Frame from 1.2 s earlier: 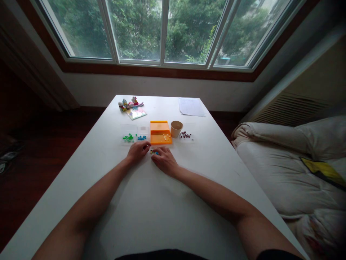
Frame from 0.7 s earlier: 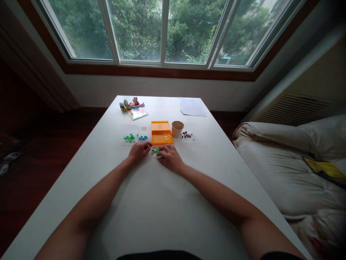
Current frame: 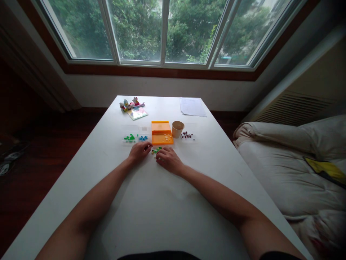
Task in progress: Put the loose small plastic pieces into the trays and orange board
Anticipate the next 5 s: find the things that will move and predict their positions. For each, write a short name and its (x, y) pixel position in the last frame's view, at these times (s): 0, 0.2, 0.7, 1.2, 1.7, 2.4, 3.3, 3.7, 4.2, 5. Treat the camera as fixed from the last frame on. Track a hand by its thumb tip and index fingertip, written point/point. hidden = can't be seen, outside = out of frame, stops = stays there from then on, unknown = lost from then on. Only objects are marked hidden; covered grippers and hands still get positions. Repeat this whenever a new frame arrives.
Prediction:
small white plastic piece: (157, 157) (157, 157) (171, 140) hidden hidden hidden hidden hidden hidden hidden
small white plastic piece: hidden hidden hidden hidden hidden (165, 148) (166, 136) hidden hidden hidden
right hand: (157, 161)/(157, 160) (158, 160)/(157, 160) (170, 141)/(171, 141) (171, 141)/(169, 138) (167, 148)/(164, 146) (165, 151)/(163, 149) (167, 139)/(167, 138) (167, 144)/(165, 144) stops

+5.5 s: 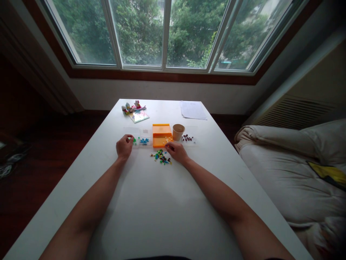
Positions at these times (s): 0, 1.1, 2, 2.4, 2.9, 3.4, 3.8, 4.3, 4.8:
small green plastic piece: hidden (154, 155) (137, 138) hidden hidden hidden hidden hidden hidden
small green plastic piece: hidden hidden hidden hidden hidden (156, 153) (155, 151) (133, 138) hidden
left hand: (133, 137)/(133, 138) (153, 157)/(154, 157) (138, 139)/(139, 138) (143, 143)/(144, 142) (154, 155)/(157, 155) (155, 156)/(156, 155) (154, 153)/(156, 153) (134, 138)/(133, 137) (146, 145)/(147, 144)

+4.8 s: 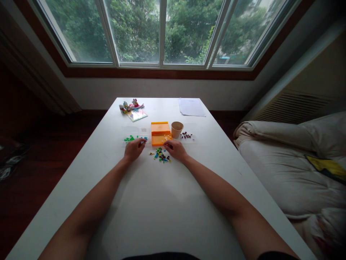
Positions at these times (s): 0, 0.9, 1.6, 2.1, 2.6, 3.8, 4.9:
left hand: (144, 143)/(145, 142) (153, 155)/(156, 155) stops

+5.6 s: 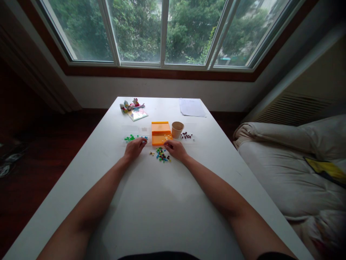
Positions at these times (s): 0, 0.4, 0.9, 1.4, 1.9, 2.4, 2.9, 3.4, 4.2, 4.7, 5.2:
small green plastic piece: (146, 141) (132, 136) hidden hidden hidden hidden hidden hidden hidden hidden hidden
small blue plastic piece: hidden hidden hidden hidden hidden hidden (157, 150) (147, 141) hidden hidden hidden
small white plastic piece: hidden hidden hidden hidden hidden hidden hidden hidden (152, 155) (160, 148) (170, 142)
left hand: (145, 143)/(146, 142) (133, 137)/(133, 136) (137, 138)/(137, 138) (147, 148)/(149, 148) (150, 152)/(151, 151) (156, 153)/(156, 152) (156, 152)/(157, 151) (146, 142)/(147, 141) (145, 143)/(146, 142) (149, 148)/(150, 148) (150, 153)/(152, 153)
right hand: (166, 146)/(164, 147) (166, 146)/(164, 146) (166, 146)/(164, 146) (166, 151)/(164, 150) (166, 151)/(165, 151) (161, 150)/(161, 151) (160, 152)/(159, 152) (160, 152)/(159, 152) (154, 159)/(155, 160) (160, 149)/(160, 150) (170, 142)/(170, 143)

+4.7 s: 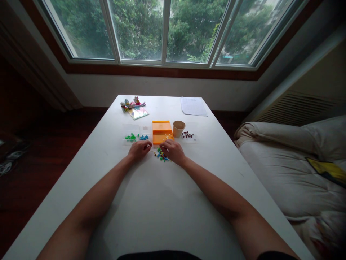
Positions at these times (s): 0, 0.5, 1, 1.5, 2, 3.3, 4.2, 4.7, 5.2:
small white plastic piece: (161, 147) (171, 140) hidden hidden hidden hidden hidden hidden hidden
small yellow plastic piece: hidden hidden (152, 145) (156, 133) hidden hidden hidden hidden hidden
small yellow plastic piece: hidden hidden hidden hidden hidden (158, 148) (153, 135) hidden hidden
left hand: (150, 146)/(151, 147) (151, 152)/(153, 152) (152, 146)/(153, 146) (155, 135)/(156, 134) (157, 147)/(158, 147) (157, 150)/(158, 151) (152, 138)/(154, 136) (153, 153)/(154, 152) (156, 148)/(157, 149)
right hand: (161, 148)/(161, 148) (171, 141)/(171, 142) (170, 142)/(171, 144) (170, 143)/(170, 143) (166, 147)/(164, 147) (168, 144)/(167, 144) (167, 145)/(166, 145) (169, 144)/(168, 141) (169, 144)/(168, 144)

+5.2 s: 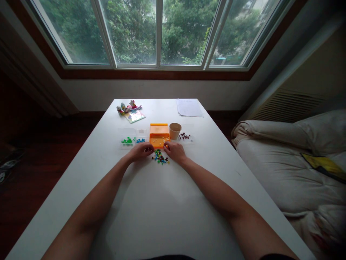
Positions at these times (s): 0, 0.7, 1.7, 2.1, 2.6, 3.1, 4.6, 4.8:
small green plastic piece: hidden hidden hidden hidden hidden (154, 152) (125, 136) hidden
small dark brown plastic piece: hidden hidden hidden hidden hidden (164, 151) (187, 133) hidden
left hand: (152, 152)/(153, 153) (154, 150)/(156, 149) (153, 153)/(154, 153) (153, 154)/(156, 153) (153, 153)/(155, 152) (153, 154)/(156, 153) (125, 136)/(125, 136) (128, 137)/(128, 136)
right hand: (165, 147)/(165, 146) (164, 147)/(164, 146) (162, 151)/(162, 150) (163, 151)/(161, 149) (163, 151)/(163, 151) (166, 151)/(165, 150) (188, 131)/(187, 132) (186, 133)/(184, 134)

